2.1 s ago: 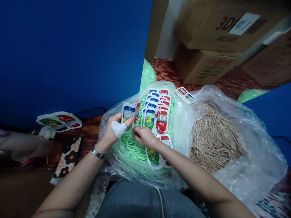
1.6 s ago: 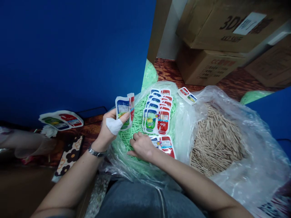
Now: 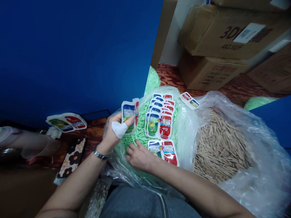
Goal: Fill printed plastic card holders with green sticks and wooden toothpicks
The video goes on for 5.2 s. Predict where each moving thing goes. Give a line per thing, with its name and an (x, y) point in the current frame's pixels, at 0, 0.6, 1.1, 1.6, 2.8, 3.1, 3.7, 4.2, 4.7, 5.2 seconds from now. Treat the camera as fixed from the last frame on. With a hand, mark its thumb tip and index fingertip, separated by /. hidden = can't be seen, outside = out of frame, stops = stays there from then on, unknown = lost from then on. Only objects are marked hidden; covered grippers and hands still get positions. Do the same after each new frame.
printed red and green twin pouch: (130, 115) (129, 113) (130, 115) (129, 114) (134, 112) (135, 113) (147, 123) (147, 126) (147, 126) (150, 126)
bunch of green sticks: hidden hidden hidden hidden (150, 140) (150, 137) (188, 108) (185, 111) (178, 113) (155, 122)
left hand: (135, 118)/(134, 115) (134, 117)/(133, 114) (134, 118)/(134, 116) (133, 118)/(133, 115) (140, 120)/(138, 118) (141, 122)/(139, 118) (148, 133)/(143, 134) (148, 134)/(149, 131) (148, 133)/(150, 130) (148, 134)/(147, 129)
right hand: (127, 158)/(131, 159) (140, 146)/(138, 146) (127, 145)/(135, 140) (133, 144)/(134, 142) (152, 147)/(148, 147) (149, 141)/(147, 143) (183, 111)/(175, 110) (178, 112)/(169, 112) (173, 113)/(162, 115) (161, 124)/(155, 111)

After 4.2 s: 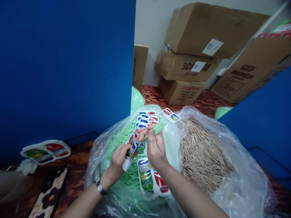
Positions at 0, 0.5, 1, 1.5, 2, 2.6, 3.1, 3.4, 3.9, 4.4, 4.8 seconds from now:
printed red and green twin pouch: (133, 144) (133, 145) (134, 145) (139, 145) (140, 148) (146, 142) (147, 143) (145, 146) hidden hidden hidden
stack of filled printed pouches: (147, 124) (147, 124) (147, 124) (147, 124) (147, 124) (148, 123) (149, 122) (149, 130) (147, 140) (149, 138) (175, 172)
bunch of green sticks: (157, 128) (154, 131) (137, 140) (134, 144) (134, 145) hidden hidden hidden hidden hidden hidden
left hand: (134, 152)/(135, 149) (134, 152)/(135, 148) (135, 153)/(133, 148) (136, 152)/(133, 144) (140, 147)/(139, 143) (141, 152)/(146, 150) (142, 148)/(145, 139) (141, 143)/(129, 128) (140, 148)/(131, 132) (142, 145)/(129, 124) (154, 187)/(148, 149)
right hand: (152, 130)/(147, 131) (150, 131)/(142, 133) (141, 141)/(137, 130) (146, 135)/(147, 134) (147, 140)/(147, 138) (152, 118)/(153, 113) (155, 113)/(155, 115) (159, 118)/(157, 121) (161, 143)/(153, 130) (147, 150)/(152, 128) (169, 190)/(177, 154)

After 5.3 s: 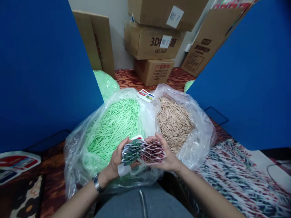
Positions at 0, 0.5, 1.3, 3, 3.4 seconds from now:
stack of filled printed pouches: (143, 152) (142, 153) (135, 151) (142, 152) (141, 149)
right hand: (148, 165)/(154, 134) (149, 171)/(146, 147) (142, 167)/(141, 155) (145, 165)/(158, 135) (147, 165)/(141, 150)

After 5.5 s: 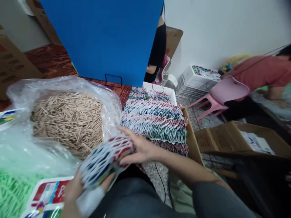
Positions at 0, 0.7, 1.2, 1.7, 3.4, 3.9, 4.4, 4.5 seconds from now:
stack of filled printed pouches: (107, 160) (158, 149) (152, 147) (145, 147) (146, 146) hidden hidden hidden
left hand: (112, 170)/(101, 153) (161, 152)/(155, 146) (156, 151)/(150, 147) (153, 154)/(149, 147) (141, 155)/(141, 144) (149, 160)/(141, 139) (117, 182)/(113, 164) (92, 202)/(91, 186)
right hand: (123, 164)/(119, 125) (160, 146)/(149, 132) (152, 145)/(147, 133) (149, 144)/(145, 135) (151, 147)/(150, 139) (152, 150)/(149, 141) unknown

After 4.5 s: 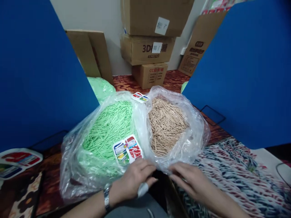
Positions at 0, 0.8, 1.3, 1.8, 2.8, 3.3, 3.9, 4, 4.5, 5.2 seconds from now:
printed red and green twin pouch: (128, 151) (128, 151) (125, 150) (121, 144) (127, 144) (128, 146) (131, 147) (132, 147) (135, 149) (135, 148)
left hand: (156, 182)/(159, 171) (127, 181)/(128, 161) (124, 173)/(125, 154) (124, 142)/(123, 134) (134, 146)/(135, 145) (138, 149)/(137, 146) (140, 149)/(139, 148) (140, 149)/(139, 149) (140, 152)/(139, 153) (142, 151)/(141, 151)
right hand: (171, 179)/(167, 178) (130, 138)/(133, 139) (130, 135)/(129, 137) (125, 128)/(126, 131) (162, 131)/(158, 127) (161, 133)/(159, 132) (155, 143)/(157, 142) (153, 142)/(154, 140) (140, 145)/(140, 141) (156, 142)/(157, 142)

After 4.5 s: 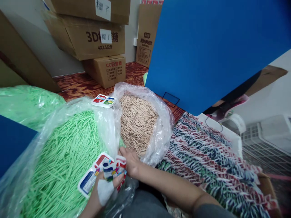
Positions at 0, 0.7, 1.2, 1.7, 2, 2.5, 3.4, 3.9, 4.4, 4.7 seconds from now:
printed red and green twin pouch: (115, 171) (116, 171) (117, 170) (118, 169) (115, 171) (115, 170) (117, 161) (113, 160) (105, 161) (98, 164)
bunch of tan wooden toothpicks: hidden hidden hidden hidden (138, 143) (137, 140) (133, 134) (124, 136) (108, 149) hidden
left hand: (122, 173)/(122, 173) (124, 172)/(123, 169) (123, 172)/(123, 169) (124, 172)/(124, 169) (122, 173)/(123, 169) (121, 172)/(123, 170) (127, 163)/(129, 155) (117, 162)/(116, 161) (109, 162)/(108, 164) (105, 166)/(103, 159)
right hand: (121, 160)/(119, 155) (136, 147)/(137, 146) (135, 151)/(136, 146) (137, 147)/(136, 147) (136, 143)/(137, 144) (135, 137)/(134, 138) (131, 137)/(128, 138) (117, 142)/(111, 147) (110, 151)/(105, 145) (101, 161)/(91, 147)

